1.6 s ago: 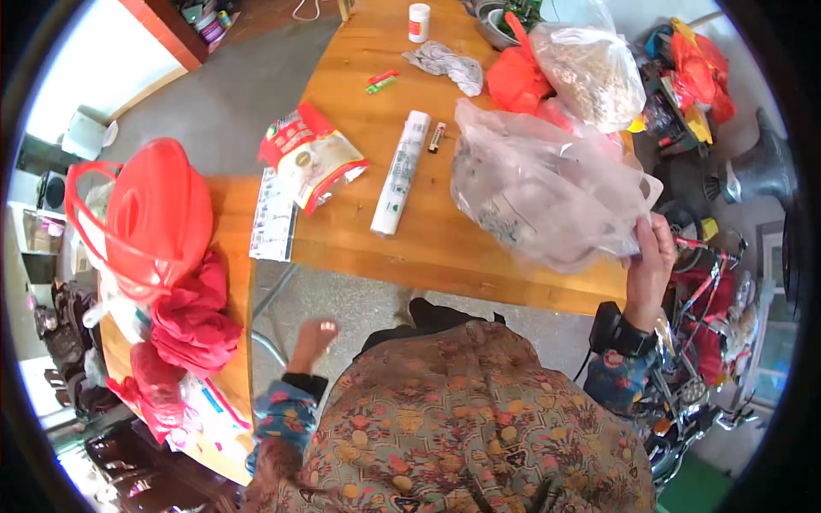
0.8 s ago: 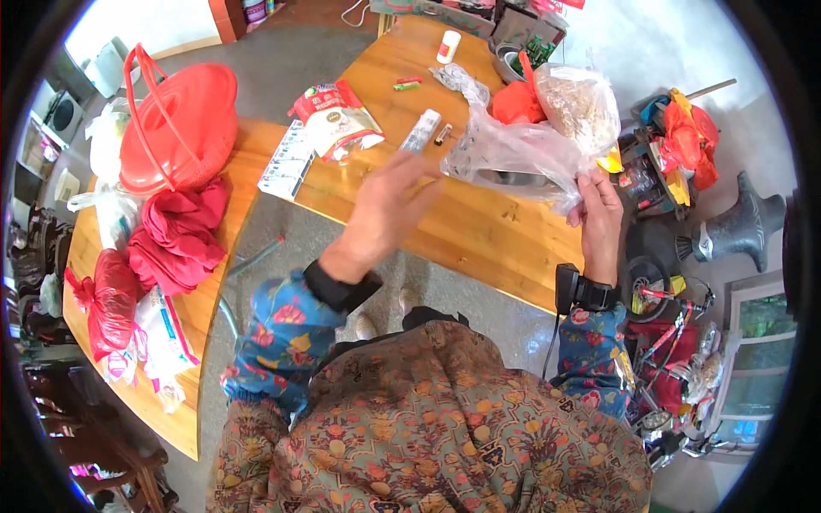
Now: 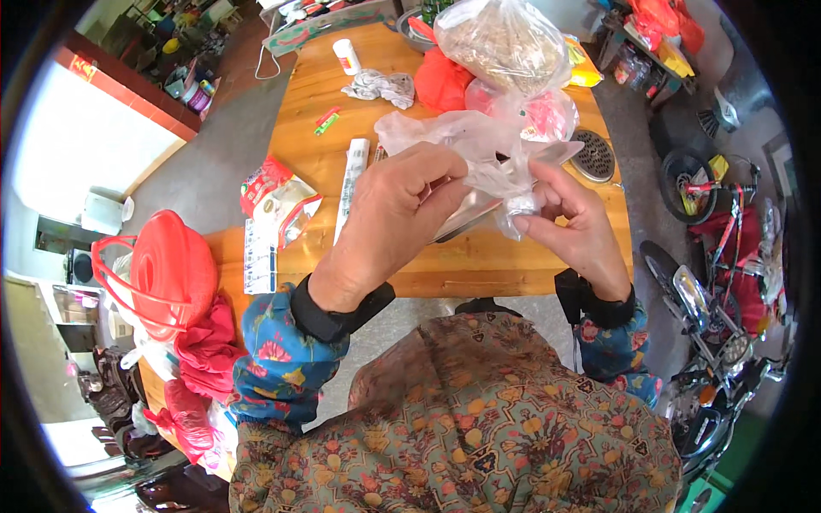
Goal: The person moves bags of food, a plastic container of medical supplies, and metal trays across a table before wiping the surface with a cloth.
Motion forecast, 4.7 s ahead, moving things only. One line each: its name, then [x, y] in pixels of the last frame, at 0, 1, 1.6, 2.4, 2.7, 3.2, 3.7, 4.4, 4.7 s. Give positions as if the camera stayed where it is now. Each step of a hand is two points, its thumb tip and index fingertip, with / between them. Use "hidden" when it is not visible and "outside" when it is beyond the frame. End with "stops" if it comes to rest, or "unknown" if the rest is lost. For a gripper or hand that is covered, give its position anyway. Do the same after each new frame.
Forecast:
metal compartment trays in a clear plastic bag: [464, 173] [494, 176] [475, 194] [340, 229] [320, 212] [215, 220] [206, 245] [223, 280] [203, 121]
left hand: [457, 187]/[454, 180] [466, 302]/[468, 282] [516, 286]/[516, 271] [352, 188]/[353, 158] [243, 166]/[248, 158] [108, 267]/[123, 244] [115, 296]/[133, 303] [122, 316]/[116, 308] [118, 123]/[123, 120]
right hand: [516, 221]/[519, 164] [555, 280]/[543, 249] [573, 241]/[572, 220] [293, 134]/[310, 120] [224, 137]/[235, 108] [352, 178]/[337, 171] [325, 187]/[316, 187] [400, 113]/[400, 109] [380, 98]/[380, 84]

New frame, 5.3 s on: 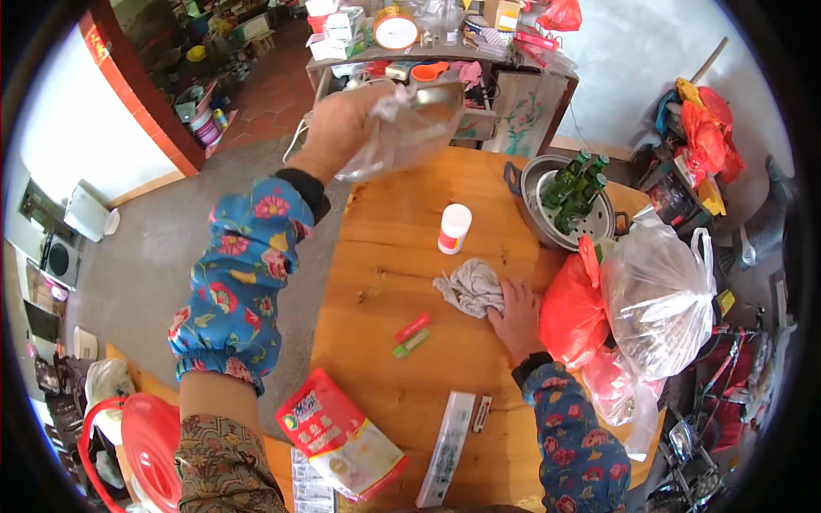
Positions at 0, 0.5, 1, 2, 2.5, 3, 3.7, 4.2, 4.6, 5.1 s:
metal compartment trays in a clear plastic bag: [404, 126] [386, 185] [378, 209] [375, 233] stops
grey wiping cloth: [472, 287] [471, 284] [504, 230] [474, 299] [457, 295] [511, 359] [513, 358] [499, 311] [496, 339] [492, 336]
white roll of plastic bags: [446, 449] [446, 449] [446, 449] [446, 449] [446, 449] [446, 449] [446, 449] [451, 434] [429, 425] [391, 199]
left hand: [375, 111]/[393, 90] [336, 248]/[357, 223] [347, 279]/[369, 261] [416, 337]/[415, 320] [394, 335]/[397, 321] [488, 403]/[491, 392] [393, 303]/[390, 294] [454, 458]/[433, 422] [432, 435]/[409, 400] [362, 223]/[378, 195]
right hand: [491, 306]/[505, 278] [493, 306]/[501, 275] [515, 243]/[524, 221] [485, 305]/[478, 277] [472, 304]/[458, 289] [510, 361]/[510, 340] [511, 361]/[511, 335] [500, 304]/[493, 280] [503, 330]/[493, 309] [504, 346]/[495, 318]

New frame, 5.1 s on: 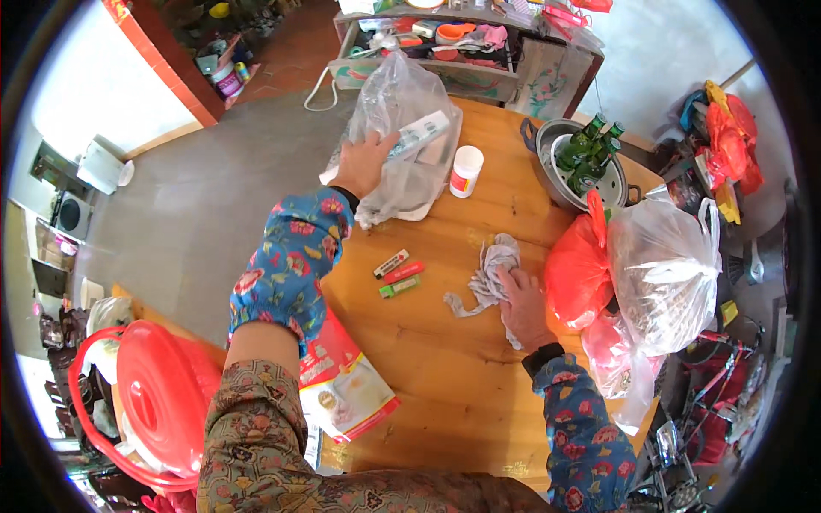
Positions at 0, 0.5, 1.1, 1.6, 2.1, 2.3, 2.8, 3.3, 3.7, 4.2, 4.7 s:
grey wiping cloth: [495, 276] [491, 277] [440, 417] [439, 448] [439, 448] [439, 448] [439, 448] [412, 408] [396, 350] [457, 372] [379, 413]
white roll of plastic bags: [408, 139] [384, 167] stops
red and white food pouch: [344, 380] [344, 380] [344, 380] [321, 383] [367, 367] [491, 226] [546, 203] stops
left hand: [378, 159]/[396, 134] [332, 215]/[325, 178] [301, 393]/[277, 377] [313, 383]/[287, 368] [309, 406]/[288, 389] [289, 409]/[268, 392] [306, 422]/[281, 405] [303, 422]/[280, 408] [306, 422]/[282, 407] [329, 439]/[285, 405] [319, 380]/[296, 356]
right hand: [507, 296]/[501, 265] [509, 283]/[500, 252] [468, 392]/[451, 378] [352, 332]/[362, 321] [421, 339]/[419, 335] [527, 240]/[524, 237] [504, 327]/[513, 295] [416, 381]/[404, 371] [398, 323]/[388, 302] [474, 364]/[465, 342] [391, 407]/[372, 387]

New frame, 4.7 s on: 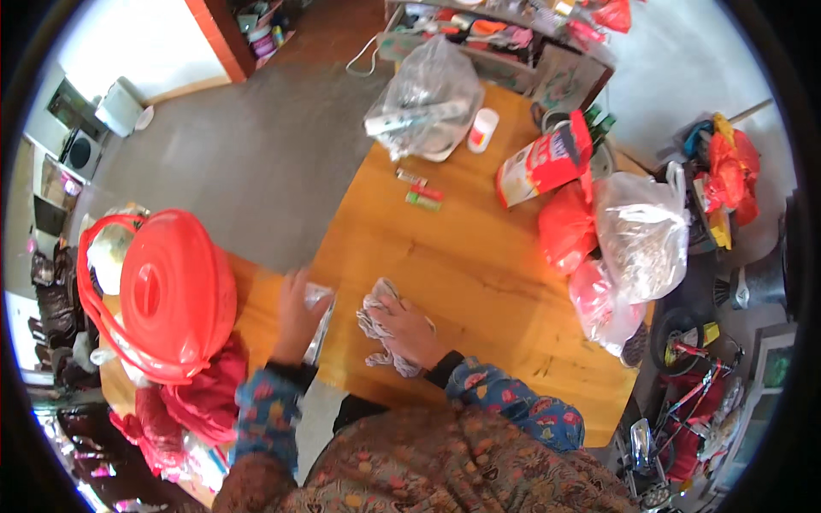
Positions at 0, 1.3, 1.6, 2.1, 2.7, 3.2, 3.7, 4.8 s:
grey wiping cloth: [385, 323] [501, 355] [505, 360] stops
red lighter: [426, 192] [429, 216] [426, 261] [589, 463] [642, 434] [667, 394] [699, 345] [676, 145]
green lighter: [422, 201] hidden hidden [576, 476] [631, 449] [664, 409] [698, 359] [681, 152]
left hand: [330, 294]/[314, 267] [423, 226]/[423, 214] [426, 261]/[423, 247] [566, 450]/[573, 434] [629, 436]/[629, 431] [653, 392]/[642, 377] [675, 349]/[666, 325] [670, 214]/[654, 198]
right hand: [391, 331]/[377, 307] [498, 362]/[515, 339] [502, 383]/[520, 362] [575, 458]/[581, 445] [625, 435]/[628, 419] [656, 382]/[647, 375] [679, 339]/[673, 341] [651, 141]/[648, 145]

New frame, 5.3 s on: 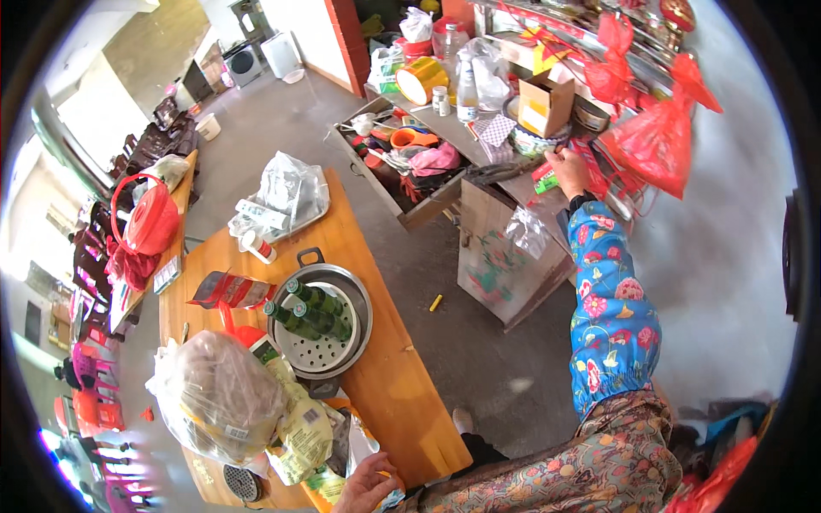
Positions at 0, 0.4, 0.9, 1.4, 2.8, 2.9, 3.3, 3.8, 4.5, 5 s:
red lighter: [543, 171] [547, 172] [550, 171] [542, 201] hidden hidden hidden hidden hidden hidden
green lighter: [546, 183] [551, 182] [554, 183] [545, 211] hidden hidden hidden hidden hidden hidden
left hand: [394, 480]/[385, 453] [402, 475]/[390, 449] [404, 485]/[389, 457] outside/[391, 484] outside outside [212, 501]/[213, 495] [177, 473]/[178, 463] [151, 411]/[153, 400] [150, 363]/[153, 351]
right hand: [547, 149]/[559, 154] [551, 154]/[564, 153] [553, 158]/[566, 145] [486, 365]/[487, 361] outside outside [187, 497]/[187, 492] [156, 439]/[153, 430] [198, 366]/[202, 360] [198, 340]/[202, 332]

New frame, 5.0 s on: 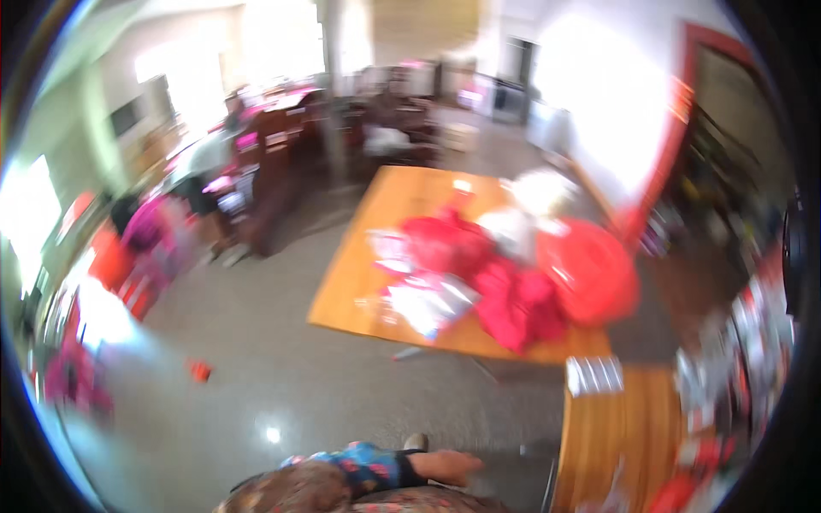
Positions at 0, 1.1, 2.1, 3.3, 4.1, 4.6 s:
grey wiping cloth: hidden [622, 424] outside [659, 382] [620, 365] [637, 365]
left hand: [460, 479]/[476, 460] [452, 400]/[461, 384] [561, 389]/[577, 360] [548, 401]/[570, 369] [553, 396]/[572, 363] [555, 396]/[575, 362]
right hand: [593, 465]/[612, 458] [606, 432]/[618, 426] outside [647, 388]/[655, 378] [618, 387]/[622, 372] [635, 380]/[642, 366]

